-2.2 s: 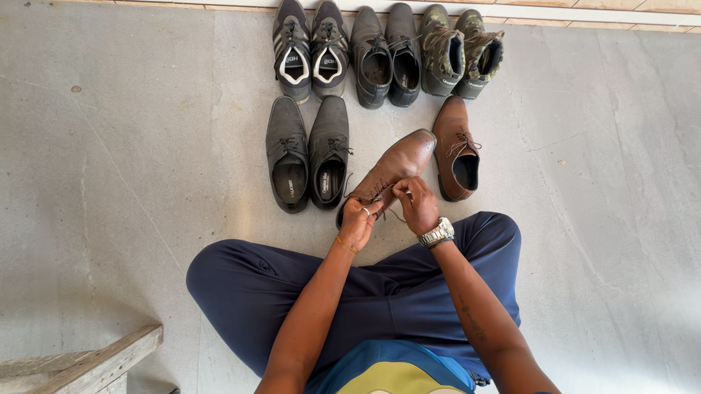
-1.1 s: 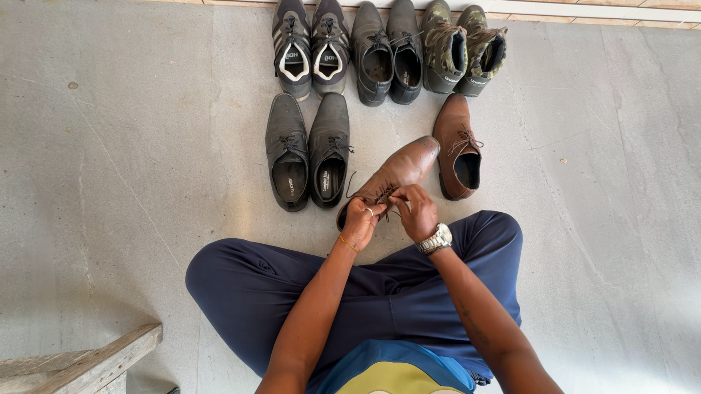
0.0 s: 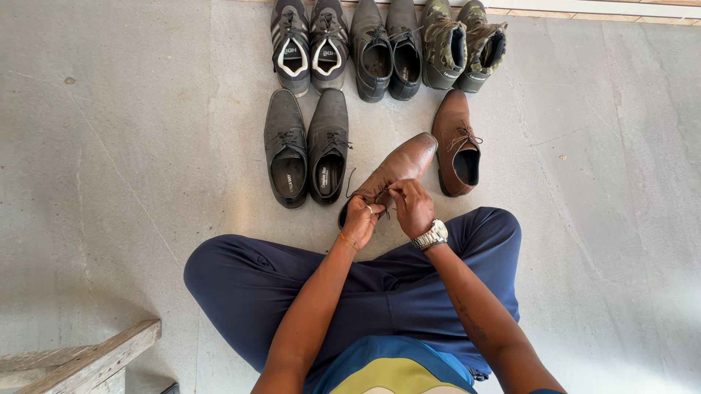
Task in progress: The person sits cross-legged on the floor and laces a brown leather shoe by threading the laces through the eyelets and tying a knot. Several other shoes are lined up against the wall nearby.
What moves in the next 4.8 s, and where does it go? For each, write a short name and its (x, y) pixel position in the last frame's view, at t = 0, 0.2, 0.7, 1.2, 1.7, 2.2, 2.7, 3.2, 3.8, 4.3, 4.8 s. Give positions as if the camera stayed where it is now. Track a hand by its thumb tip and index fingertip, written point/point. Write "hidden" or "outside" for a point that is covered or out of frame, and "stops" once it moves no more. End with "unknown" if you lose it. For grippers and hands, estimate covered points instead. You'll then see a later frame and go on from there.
brown leather shoe: (392, 174) (393, 173) (386, 180) (387, 178) (387, 181) (386, 181) (384, 180) stops
right hand: (392, 190)/(393, 190) (387, 196)/(389, 193) (388, 192)/(394, 195) (387, 190)/(393, 191) (388, 190)/(393, 191) (390, 188)/(396, 189) (385, 197)/(389, 197) (384, 197)/(387, 198) (385, 196)/(389, 195) (384, 201)/(388, 200) (384, 194)/(391, 193)

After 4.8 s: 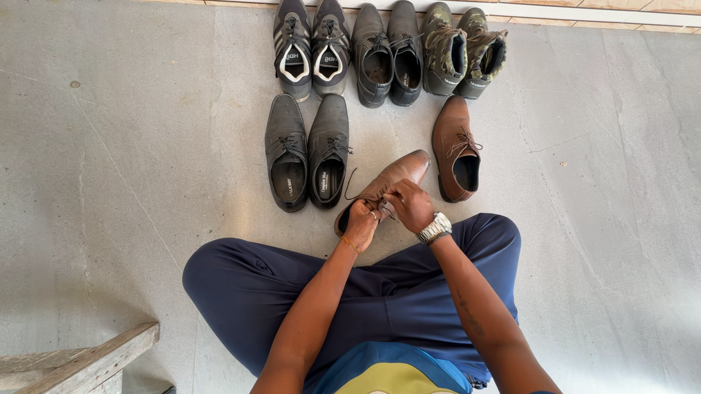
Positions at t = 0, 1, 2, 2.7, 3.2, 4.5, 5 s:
brown leather shoe: (383, 188) (382, 194) (384, 201) (397, 190) stops
left hand: (384, 214)/(385, 202) (385, 210)/(385, 198) (365, 198)/(362, 202) (351, 198)/(354, 197) (390, 188)/(389, 188) (395, 185)/(399, 179) (392, 183)/(390, 183)
right hand: (386, 197)/(392, 196) (375, 184)/(377, 185) (418, 193)/(423, 193) (446, 164)/(450, 161) (402, 186)/(405, 188) (401, 154)/(401, 158) (405, 172)/(408, 167)

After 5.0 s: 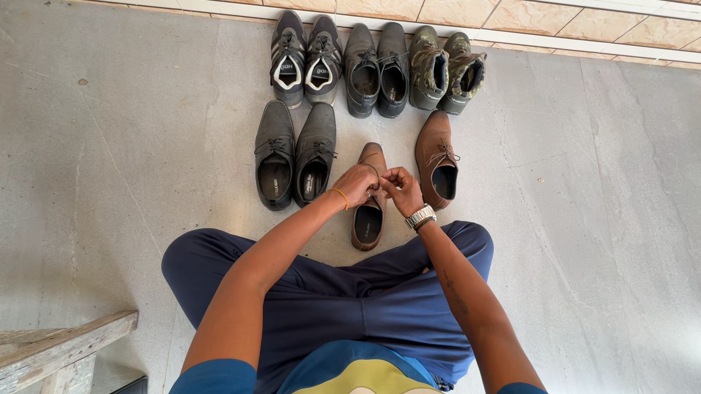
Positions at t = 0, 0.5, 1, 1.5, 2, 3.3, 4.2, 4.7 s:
brown leather shoe: (370, 197) (370, 196) (371, 193) (372, 195) (365, 211) stops
left hand: (368, 191)/(367, 191) (371, 194)/(373, 188) (366, 188)/(371, 184) (367, 195)/(371, 192) (362, 211)/(365, 213) (371, 206)/(368, 209) stops
right hand: (381, 181)/(385, 178) (380, 183)/(382, 169) (386, 179)/(389, 170) (378, 181)/(383, 175) (392, 172)/(396, 165) (376, 213)/(378, 219) (383, 207)/(385, 213) (406, 191)/(407, 207)

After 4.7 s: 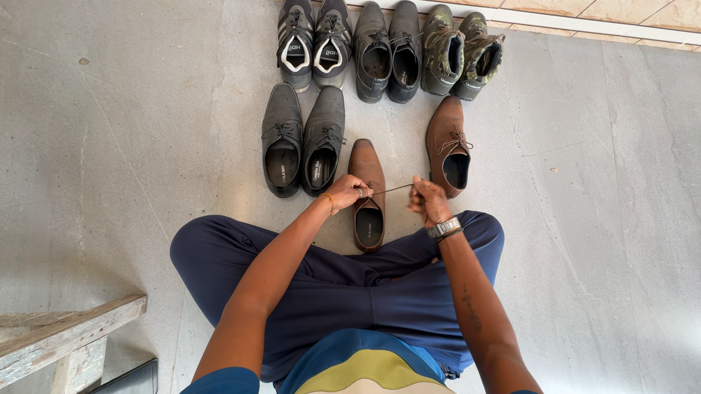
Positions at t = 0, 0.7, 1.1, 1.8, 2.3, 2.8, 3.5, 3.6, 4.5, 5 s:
left hand: (373, 192)/(371, 196) (371, 195)/(368, 196) (366, 196)/(362, 197) (365, 196)/(362, 196) (361, 198)/(361, 197) (356, 204)/(358, 206) (361, 202)/(355, 196) (361, 195)/(356, 195) (356, 193)/(355, 196) (367, 186)/(368, 188)
right hand: (412, 179)/(412, 195) (376, 197)/(382, 194) (380, 196)/(385, 196) (377, 197)/(381, 197) (378, 195)/(383, 195) (373, 209)/(376, 194) (376, 201)/(379, 188) (376, 197)/(381, 188) (381, 195)/(385, 192) (380, 194)/(378, 189)

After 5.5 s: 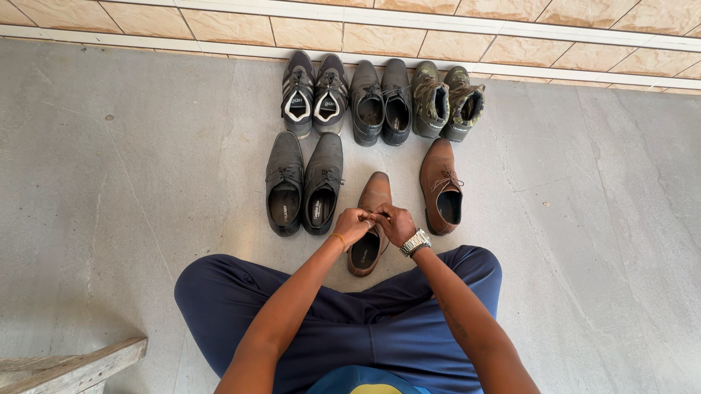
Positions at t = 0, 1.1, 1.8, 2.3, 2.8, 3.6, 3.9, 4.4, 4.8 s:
right hand: (373, 215)/(377, 214) (374, 210)/(376, 212) (389, 198)/(388, 195) (376, 230)/(379, 224) (380, 229)/(383, 226) (384, 232)/(384, 231) (377, 237)/(382, 234) stops

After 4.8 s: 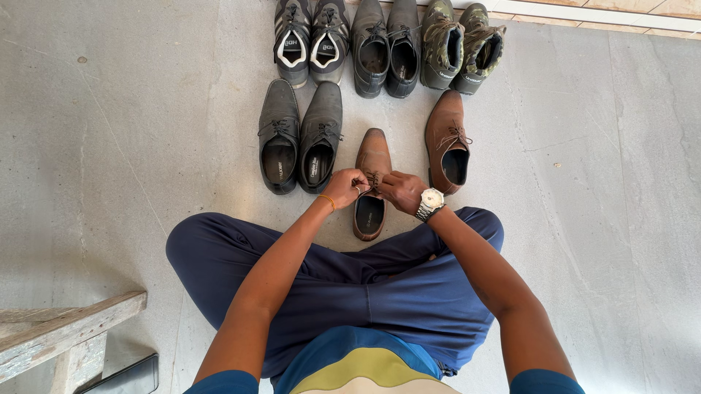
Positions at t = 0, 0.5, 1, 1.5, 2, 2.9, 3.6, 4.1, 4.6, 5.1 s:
right hand: (381, 198)/(383, 190) (382, 196)/(386, 189) (379, 191)/(384, 190) (382, 195)/(388, 191) (380, 193)/(384, 190) (382, 194)/(387, 186) (395, 192)/(390, 188) (394, 191)/(392, 187) (398, 189)/(394, 189) (392, 187)/(389, 182)

